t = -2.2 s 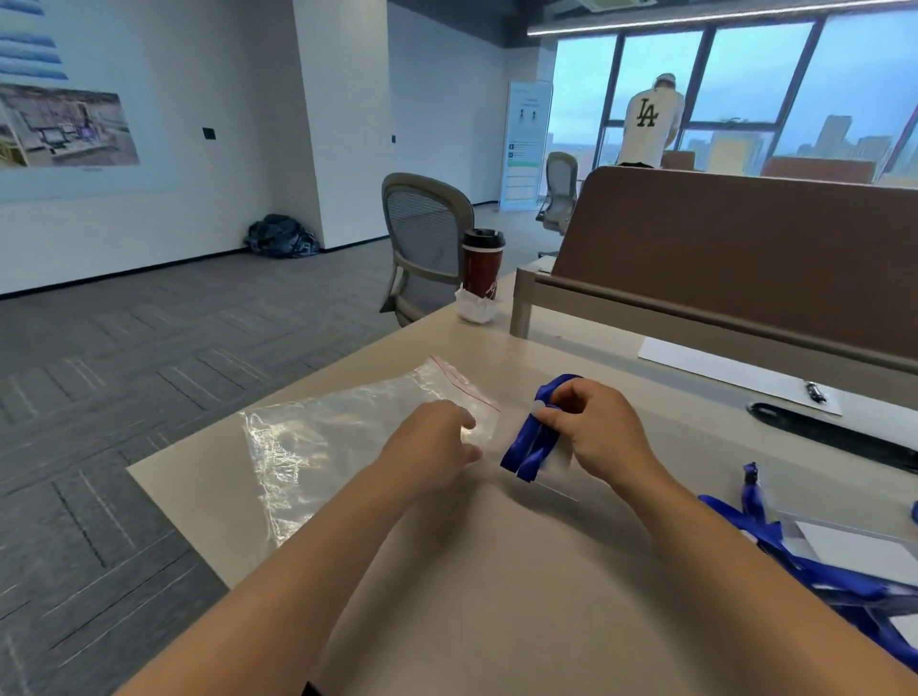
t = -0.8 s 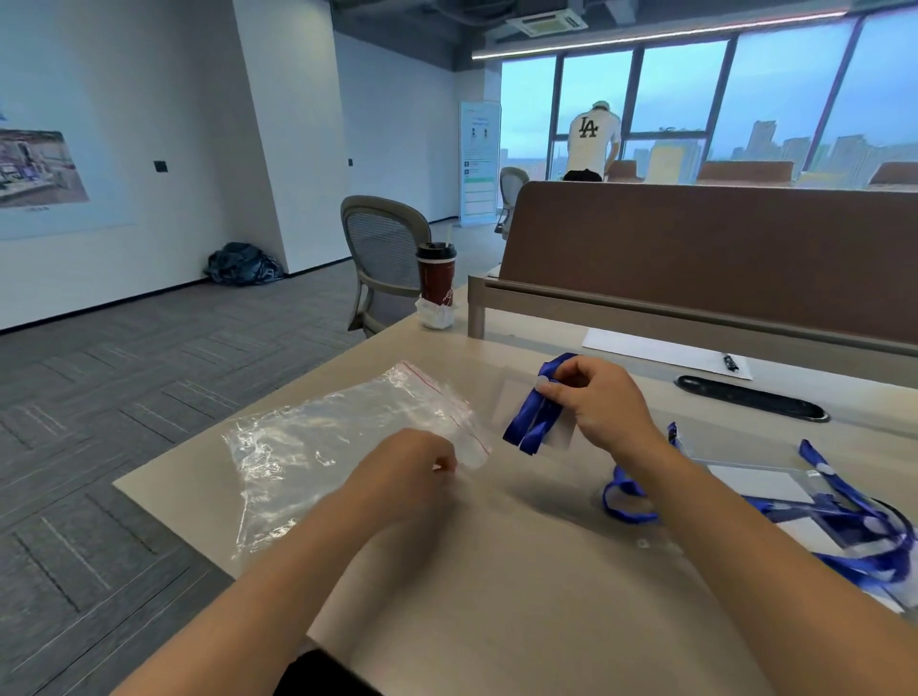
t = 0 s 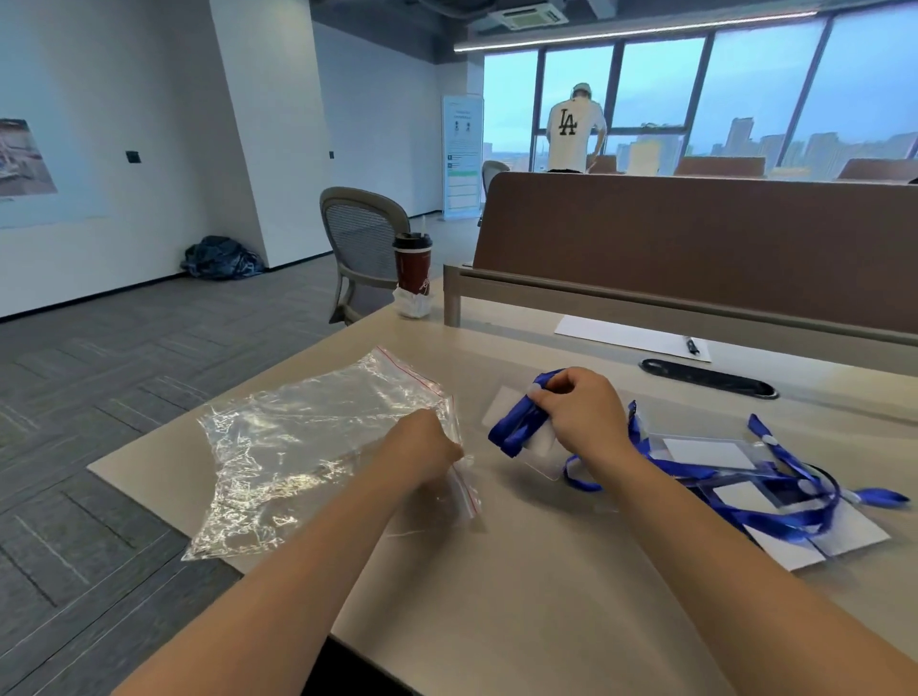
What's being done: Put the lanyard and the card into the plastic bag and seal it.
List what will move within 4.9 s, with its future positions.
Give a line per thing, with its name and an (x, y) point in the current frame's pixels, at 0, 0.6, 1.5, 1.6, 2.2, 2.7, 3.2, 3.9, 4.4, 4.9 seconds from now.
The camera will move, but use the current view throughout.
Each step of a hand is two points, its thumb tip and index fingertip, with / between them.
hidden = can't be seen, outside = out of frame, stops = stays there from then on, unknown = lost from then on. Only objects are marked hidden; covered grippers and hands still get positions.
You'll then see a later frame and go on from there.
card holder wrapped in blue lanyard: (524, 426) (506, 428) (500, 432) (497, 438) (474, 466) (465, 462) (487, 473) (460, 467) (458, 458) (453, 469)
clear zip plastic bag: (333, 485) (348, 491) (388, 491) (390, 489) (405, 480) (439, 470) (461, 473) (454, 443) (448, 434) (462, 450)
left hand: (456, 451)/(440, 458) (457, 452)/(456, 455) (481, 429)/(484, 436) (483, 426)/(485, 432) (475, 414)/(476, 421) (482, 400)/(486, 405) (476, 454)/(479, 437) (404, 408)/(398, 405) (389, 397)/(398, 399) (381, 408)/(393, 412)
right hand: (534, 381)/(539, 385) (531, 390)/(536, 395) (503, 406)/(514, 417) (496, 413)/(501, 422) (514, 406)/(514, 410) (528, 399)/(524, 409) (548, 397)/(551, 408) (505, 428)/(498, 427) (502, 412)/(493, 415) (433, 417)/(433, 408)

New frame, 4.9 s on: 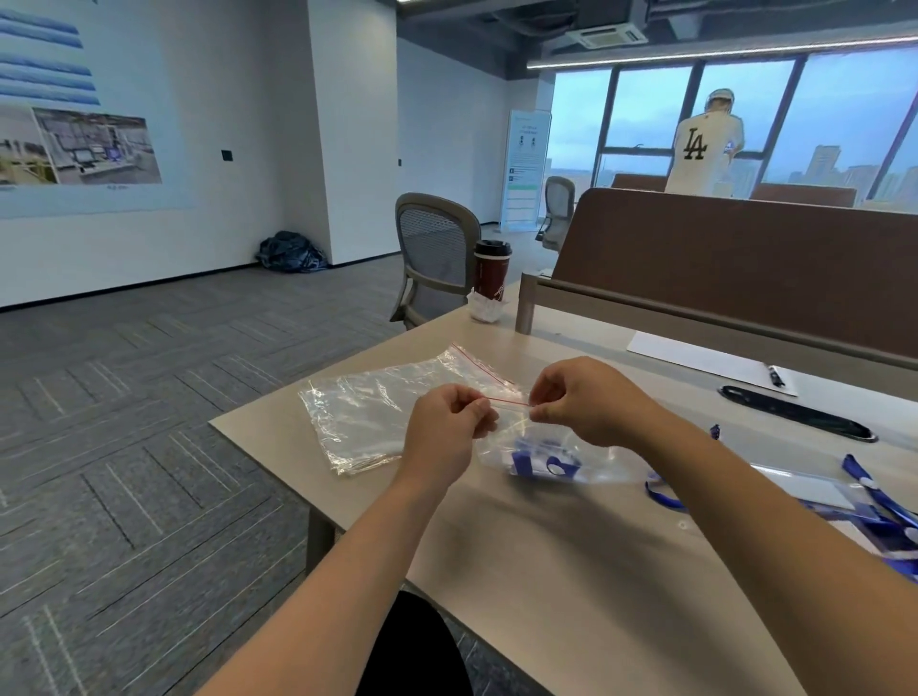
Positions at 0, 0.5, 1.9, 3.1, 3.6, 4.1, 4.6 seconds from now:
card holder wrapped in blue lanyard: (542, 462) (538, 461) (540, 458) (549, 468) (574, 482) (577, 470) (559, 467)
clear zip plastic bag: (552, 445) (550, 448) (555, 442) (572, 443) (585, 450) (590, 440) (575, 441)
left hand: (478, 397)/(488, 402) (487, 406)/(490, 406) (512, 418)/(515, 420) (527, 421)/(538, 433) (589, 435)/(586, 433) (566, 423)/(569, 436) (541, 437)/(533, 435)
right hand: (528, 410)/(526, 403) (505, 406)/(505, 407) (557, 423)/(557, 422) (588, 437)/(588, 439) (596, 448)/(593, 451) (619, 437)/(613, 442) (638, 436)/(632, 439)

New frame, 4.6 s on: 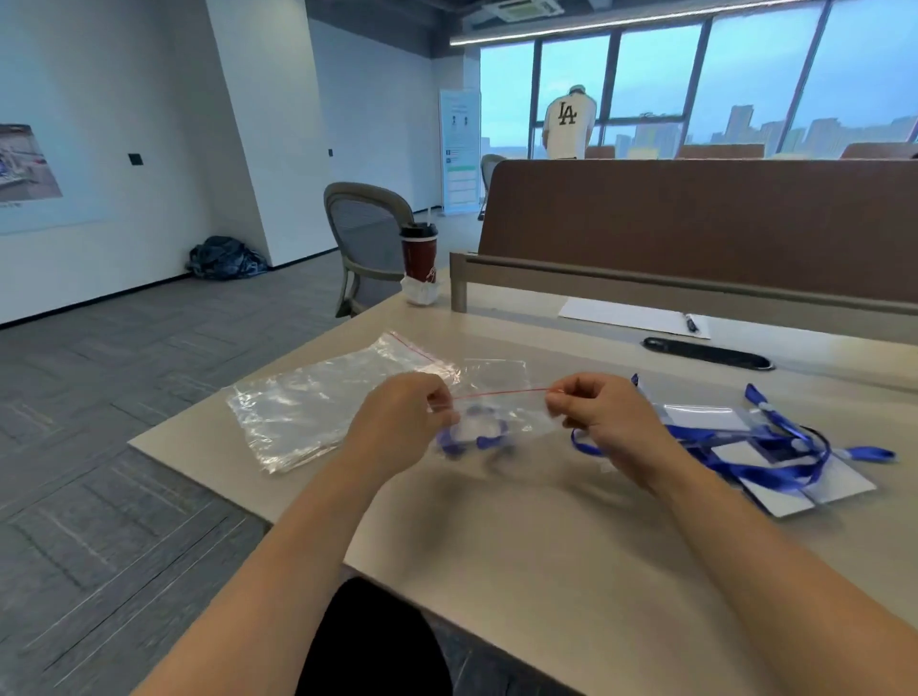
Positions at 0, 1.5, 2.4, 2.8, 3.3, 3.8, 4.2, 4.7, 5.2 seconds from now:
card holder wrapped in blue lanyard: (475, 435) outside outside outside stops
clear zip plastic bag: (489, 408) outside outside outside stops
clear card holder with white card: hidden hidden hidden hidden hidden (736, 417) (690, 415) (689, 384) (597, 381)
left hand: (459, 409)/(450, 408) outside outside outside outside (707, 394)/(721, 397) (671, 378)/(680, 385) (646, 371)/(640, 363) (569, 367)/(566, 374)
right hand: (547, 396)/(543, 399) outside outside outside outside (756, 400)/(750, 389) (691, 427)/(693, 392) (731, 357)/(703, 355) (640, 356)/(628, 349)

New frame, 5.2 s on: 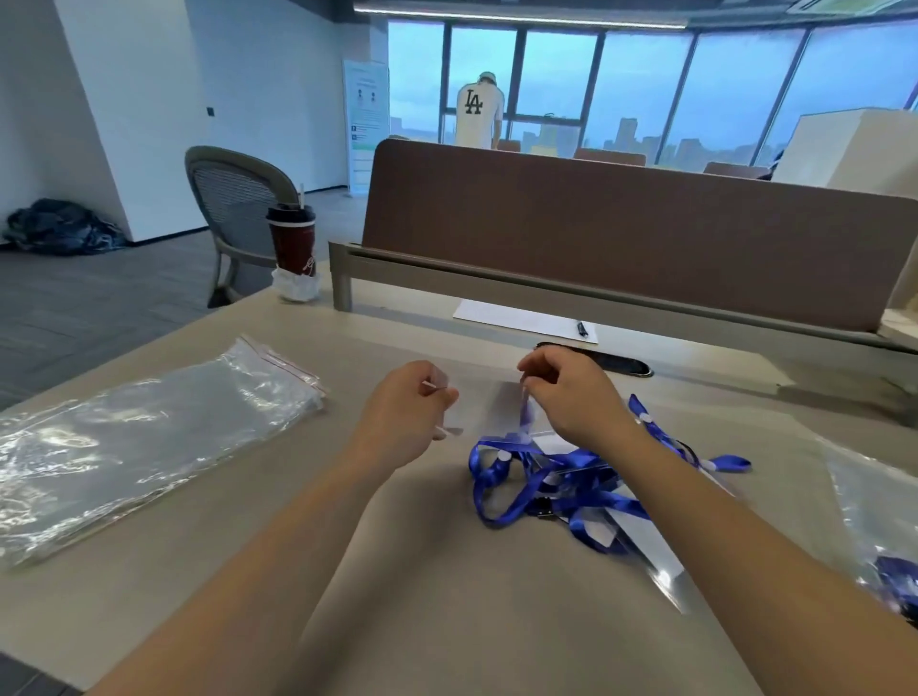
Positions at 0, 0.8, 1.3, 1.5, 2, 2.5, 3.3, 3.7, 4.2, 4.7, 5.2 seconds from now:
clear card holder with white card: (480, 405) (430, 384) (431, 327) (427, 320) (420, 385) (360, 441) (396, 321) (441, 359) (436, 360) (416, 304) (420, 395)
blue lanyard: (505, 478) (505, 477) (531, 348) (507, 350) (488, 487) (468, 473) (502, 444) (453, 516) (444, 514) (437, 485) (498, 470)
left hand: (450, 388)/(447, 397) (406, 372)/(411, 370) (399, 307)/(400, 303) (392, 295)/(390, 295) (387, 369)/(389, 368) (321, 420)/(333, 419) (357, 302)/(360, 288) (407, 326)/(417, 333) (414, 335)/(410, 333) (385, 295)/(372, 285) (397, 360)/(412, 337)
right hand: (527, 373)/(515, 364) (491, 422)/(489, 425) (569, 232)/(560, 236) (564, 243)/(557, 252) (503, 423)/(494, 424) (445, 519)/(426, 520) (486, 238)/(487, 246) (453, 284)/(452, 290) (439, 295)/(453, 277) (387, 415)/(385, 397) (471, 399)/(447, 382)

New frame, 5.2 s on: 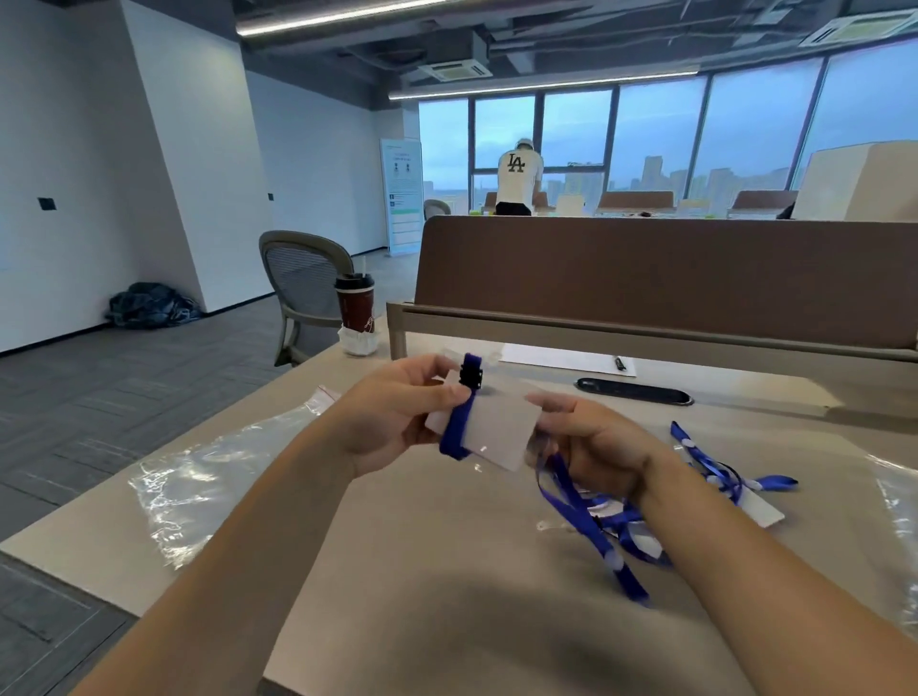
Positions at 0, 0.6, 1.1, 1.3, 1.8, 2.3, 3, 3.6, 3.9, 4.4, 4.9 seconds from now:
clear card holder with white card: (486, 420) (487, 438) (459, 404) (479, 462) (476, 467) (442, 473) (419, 453) (422, 444) (422, 437) (461, 449) (498, 473)
blue lanyard: (552, 481) (498, 396) (459, 430) (462, 459) (458, 456) (426, 466) (409, 441) (412, 434) (413, 427) (451, 441) (486, 461)
clear zip plastic bag: (227, 479) (227, 479) (227, 479) (227, 479) (227, 479) (227, 479) (227, 479) (249, 466) (247, 467) (269, 532) (298, 550)
left hand: (467, 394)/(475, 377) (457, 413)/(451, 410) (432, 396)/(436, 387) (452, 441)/(467, 424) (447, 437)/(450, 427) (424, 442)/(405, 437) (358, 451)/(351, 438) (353, 456)/(349, 459) (346, 453)/(355, 460) (386, 532)/(398, 530) (433, 475)/(410, 498)
right hand: (525, 424)/(504, 413) (514, 384)/(511, 379) (489, 480)/(472, 484) (508, 467)/(499, 469) (481, 416)/(472, 425) (422, 426)/(424, 431) (409, 413)/(418, 424) (413, 403)/(418, 408) (415, 397)/(422, 404) (456, 407)/(465, 421) (493, 428)/(501, 441)

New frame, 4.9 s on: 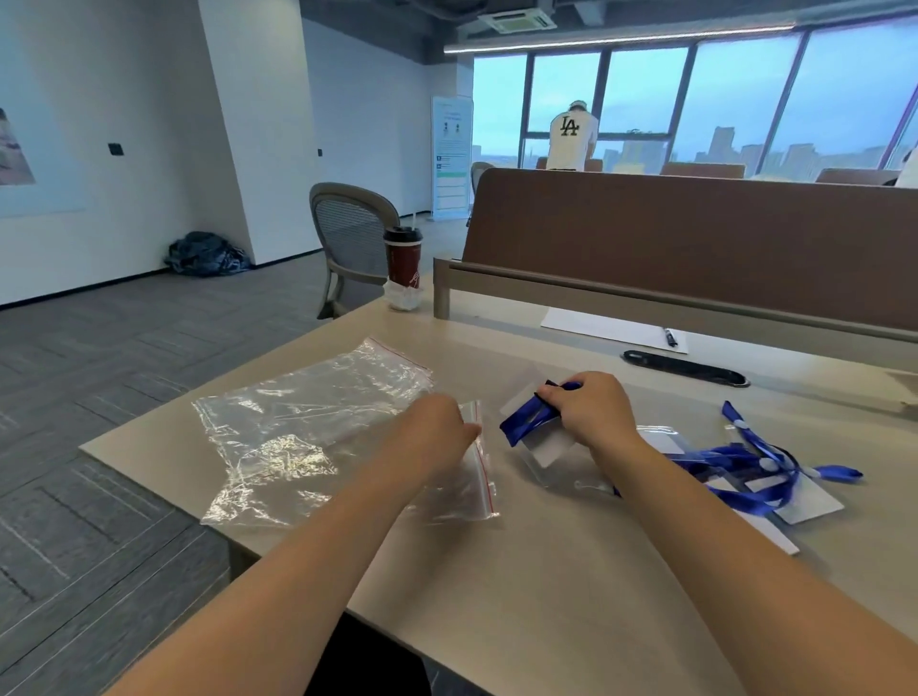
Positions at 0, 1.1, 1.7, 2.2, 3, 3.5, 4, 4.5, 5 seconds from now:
clear card holder with white card: (542, 428) (522, 426) (513, 432) (493, 449) (478, 447) (479, 469) (493, 485) (478, 464) (477, 428)
blue lanyard: (531, 415) (514, 404) (509, 413) (487, 427) (475, 431) (478, 455) (499, 449) (481, 454) (477, 428)
clear zip plastic bag: (351, 471) (362, 470) (388, 466) (405, 457) (432, 451) (443, 457) (451, 458) (484, 455) (521, 410)
left hand: (477, 423)/(453, 442) (469, 445)/(468, 456) (484, 422)/(485, 426) (479, 405)/(485, 407) (472, 391)/(479, 396) (479, 400)/(479, 406) (532, 481)/(482, 469) (443, 431)/(447, 437) (503, 405)/(478, 352)
right hand: (541, 382)/(547, 397) (533, 377)/(537, 396) (521, 387)/(525, 404) (498, 409)/(497, 428) (503, 416)/(489, 418) (515, 401)/(501, 364) (538, 386)/(533, 384) (544, 417)/(548, 388) (599, 375)/(601, 378)

